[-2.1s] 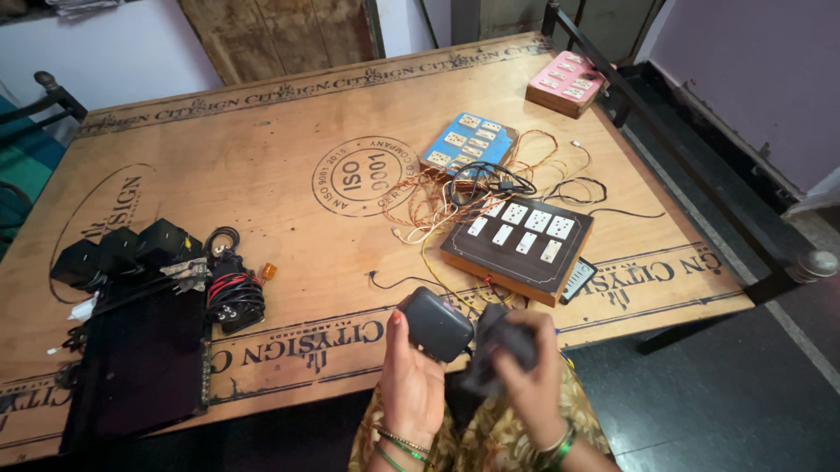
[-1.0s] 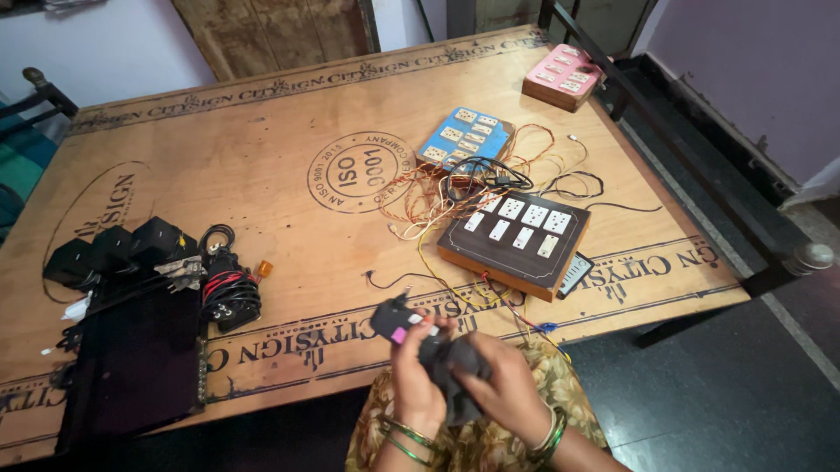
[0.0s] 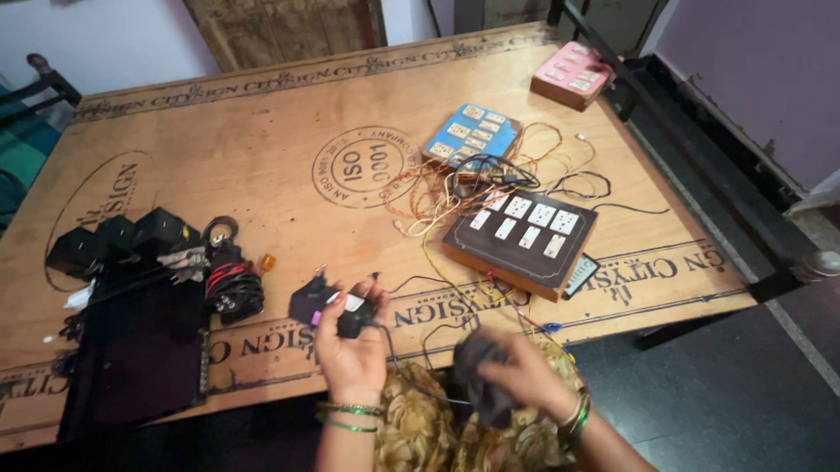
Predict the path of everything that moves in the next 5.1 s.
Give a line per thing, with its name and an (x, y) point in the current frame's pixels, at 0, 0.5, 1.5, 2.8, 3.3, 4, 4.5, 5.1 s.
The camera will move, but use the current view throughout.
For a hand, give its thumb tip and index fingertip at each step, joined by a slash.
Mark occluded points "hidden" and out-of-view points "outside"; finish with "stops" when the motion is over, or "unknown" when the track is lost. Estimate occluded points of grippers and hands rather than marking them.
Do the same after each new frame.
black power adapter with cord: (331, 307) (404, 311) (450, 356) (434, 370) (447, 368) (426, 371) (439, 373) (446, 367)
dark grey cloth: (482, 375) (457, 372) (517, 315) (498, 304) (476, 316) (512, 294) (509, 286) (501, 295)
left hand: (343, 306)/(342, 290) (425, 301)/(429, 284) (454, 314)/(452, 311) (447, 318)/(446, 311) (454, 307)/(450, 305) (446, 307)/(446, 315) (449, 307)/(450, 314) (455, 299)/(454, 307)
right hand: (479, 371)/(472, 336) (443, 360)/(435, 329) (499, 302)/(495, 293) (500, 318)/(484, 277) (488, 321)/(471, 286) (514, 297)/(500, 266) (509, 289)/(500, 258) (503, 299)/(494, 270)

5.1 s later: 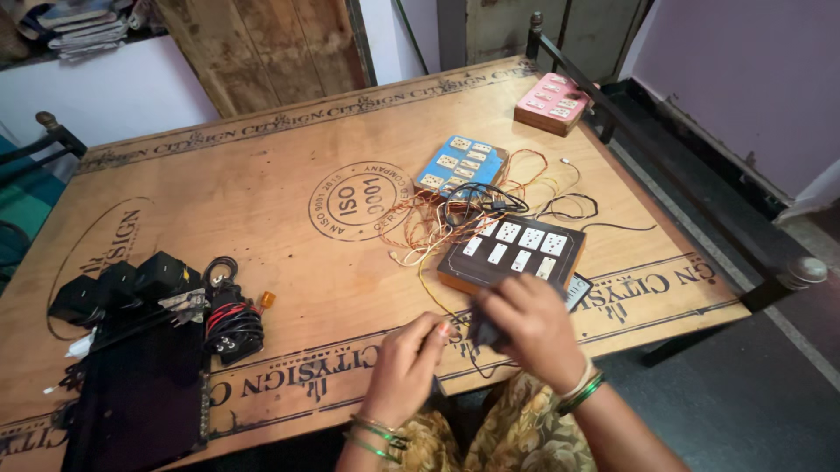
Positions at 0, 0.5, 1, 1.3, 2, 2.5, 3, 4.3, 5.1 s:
black power adapter with cord: (438, 396) (436, 381) (434, 365) (433, 340) (430, 371) (446, 365) (439, 369) stops
dark grey cloth: (487, 321) (473, 327) (467, 270) (499, 234) (463, 250) (462, 252) (468, 251) (494, 236) (461, 253)
left hand: (444, 328)/(444, 335) (457, 317)/(452, 327) (444, 276)/(445, 278) (419, 261)/(420, 279) (432, 257)/(430, 263) (431, 260)/(433, 271) (438, 253)/(437, 255) (436, 262)/(431, 264) (440, 264)/(435, 260)
right hand: (490, 325)/(479, 298) (477, 318)/(470, 288) (467, 273)/(464, 244) (500, 237)/(493, 206) (454, 257)/(453, 224) (454, 255)/(453, 227) (464, 249)/(456, 221) (494, 239)/(483, 210) (454, 259)/(456, 225)

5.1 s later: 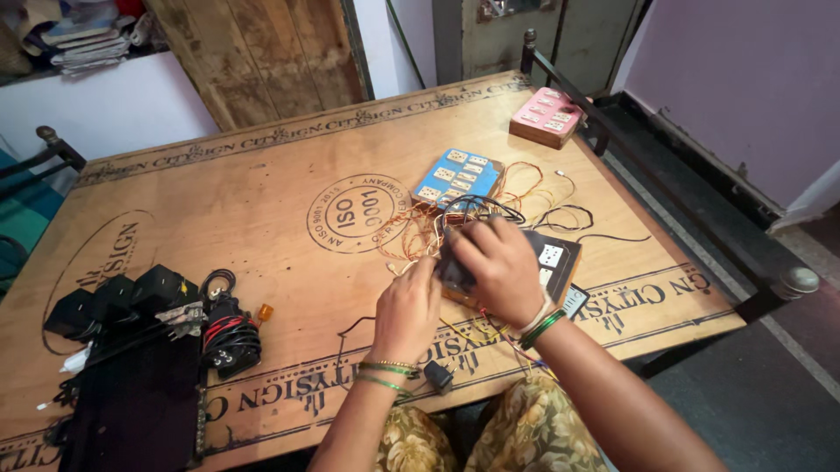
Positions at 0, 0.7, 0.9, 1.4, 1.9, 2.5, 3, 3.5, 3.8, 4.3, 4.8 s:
dark grey cloth: (459, 262) (490, 251) (464, 265) (491, 252) (472, 274) (500, 255) (503, 261) (497, 265) (500, 263) (508, 261) (502, 269)
left hand: (439, 274)/(434, 270) (427, 280)/(425, 270) (435, 273)/(435, 270) (428, 278)/(427, 280) (449, 274)/(446, 276) (429, 285)/(428, 292) (445, 287)/(441, 297) (441, 290)/(435, 292) (442, 287)/(440, 294) (432, 292)/(430, 298) (456, 291)/(451, 298)
right hand: (453, 269)/(453, 235) (488, 254)/(478, 229) (467, 270)/(460, 239) (488, 257)/(483, 230) (469, 273)/(460, 247) (497, 261)/(489, 231) (495, 264)/(489, 237) (494, 274)/(485, 246) (493, 270)/(487, 238) (506, 271)/(493, 240) (493, 280)/(485, 251)

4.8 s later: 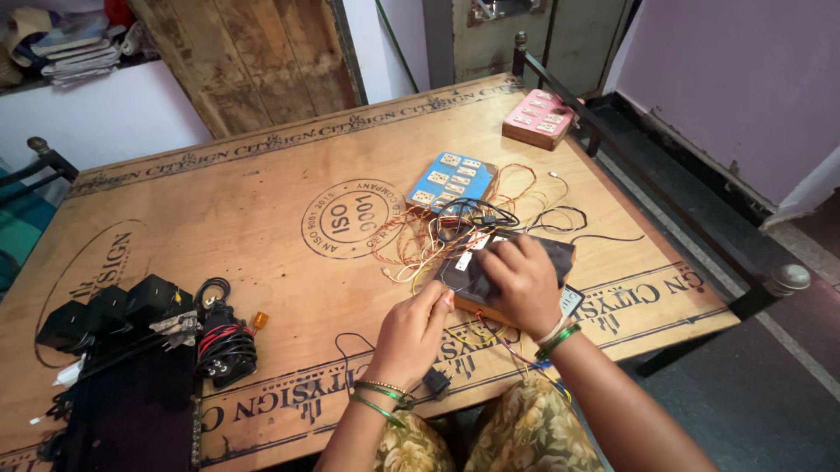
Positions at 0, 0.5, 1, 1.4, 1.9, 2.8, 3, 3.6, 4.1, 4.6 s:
dark grey cloth: (493, 273) (495, 271) (488, 278) (496, 278) (515, 291) (495, 335) (516, 310) (500, 331) (476, 345) (503, 329)
left hand: (447, 296)/(443, 302) (446, 301)/(440, 306) (461, 288)/(457, 291) (458, 296)/(464, 304) (421, 297)/(434, 299) (476, 320)/(465, 322) (466, 319)/(458, 321) (450, 303)/(457, 297) (443, 295)/(450, 304) (478, 328)/(476, 323)
right hand: (484, 284)/(476, 254) (485, 279)/(477, 254) (469, 294)/(466, 264) (481, 293)/(474, 266) (531, 254)/(513, 253) (494, 293)/(494, 287) (527, 286)/(524, 273) (499, 329)/(500, 298) (475, 336)/(483, 314) (492, 296)/(494, 287)

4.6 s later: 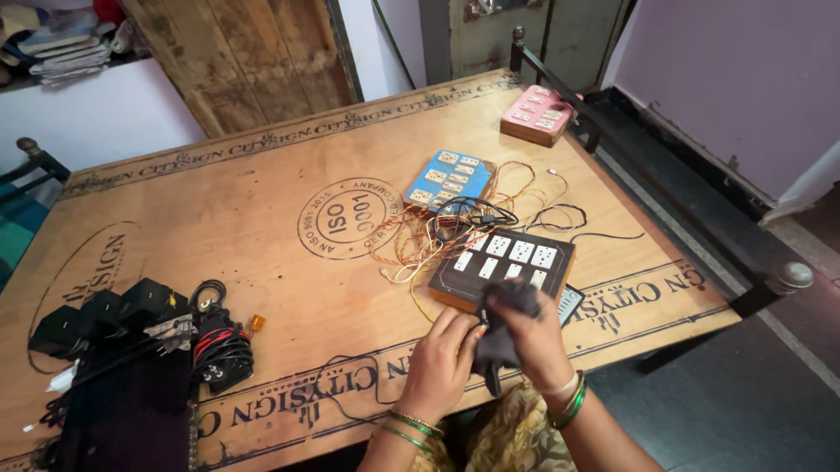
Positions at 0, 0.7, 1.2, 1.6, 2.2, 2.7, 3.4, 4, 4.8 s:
black power adapter with cord: hidden hidden (427, 381) (431, 381) (422, 395) (442, 372) (447, 356) (405, 334) (368, 328)
dark grey cloth: (503, 330) (499, 345) (539, 284) stops
left hand: (477, 332)/(475, 327) (467, 336)/(458, 342) (361, 341)/(377, 348) (354, 354)/(371, 360) (383, 376)/(385, 382) (430, 371)/(427, 365) (450, 364)/(433, 319) (386, 348)/(388, 329) (378, 342)/(340, 321)
right hand: (491, 299)/(493, 290) (488, 317)/(488, 310) (533, 269)/(549, 252) (476, 307)/(483, 276) (417, 397)/(433, 381) (435, 362)/(443, 356) (456, 384)/(448, 338) (460, 356)/(447, 331) (457, 470)/(433, 441)

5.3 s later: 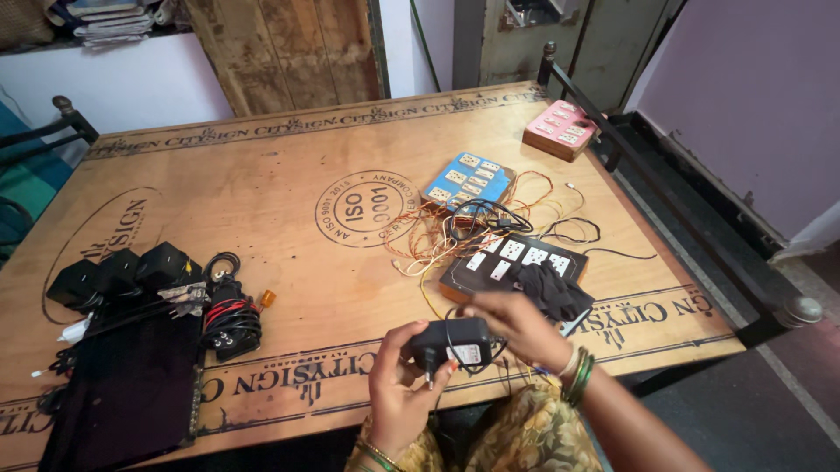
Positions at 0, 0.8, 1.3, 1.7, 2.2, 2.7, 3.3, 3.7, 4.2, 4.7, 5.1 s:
black power adapter with cord: (453, 344) (394, 309) (460, 356) (444, 351) (450, 354) (449, 352) (432, 336) (406, 336) (463, 369) (388, 325) (390, 334)
left hand: (450, 364)/(424, 324) (402, 323)/(370, 299) (457, 378)/(434, 335) (445, 375)/(419, 331) (452, 375)/(427, 331) (447, 371)/(421, 330) (435, 350)/(406, 322) (409, 352)/(387, 320) (462, 388)/(440, 344) (393, 341)/(356, 312) (392, 349)/(369, 320)
right hand: (468, 323)/(469, 318) (457, 450)/(479, 442) (484, 285)/(499, 294) (486, 307)/(477, 319) (517, 288)/(506, 297) (486, 318)/(477, 332) (436, 384)/(439, 379) (489, 373)/(497, 367) (472, 312)/(473, 323) (450, 425)/(456, 425) (513, 399)/(511, 390)

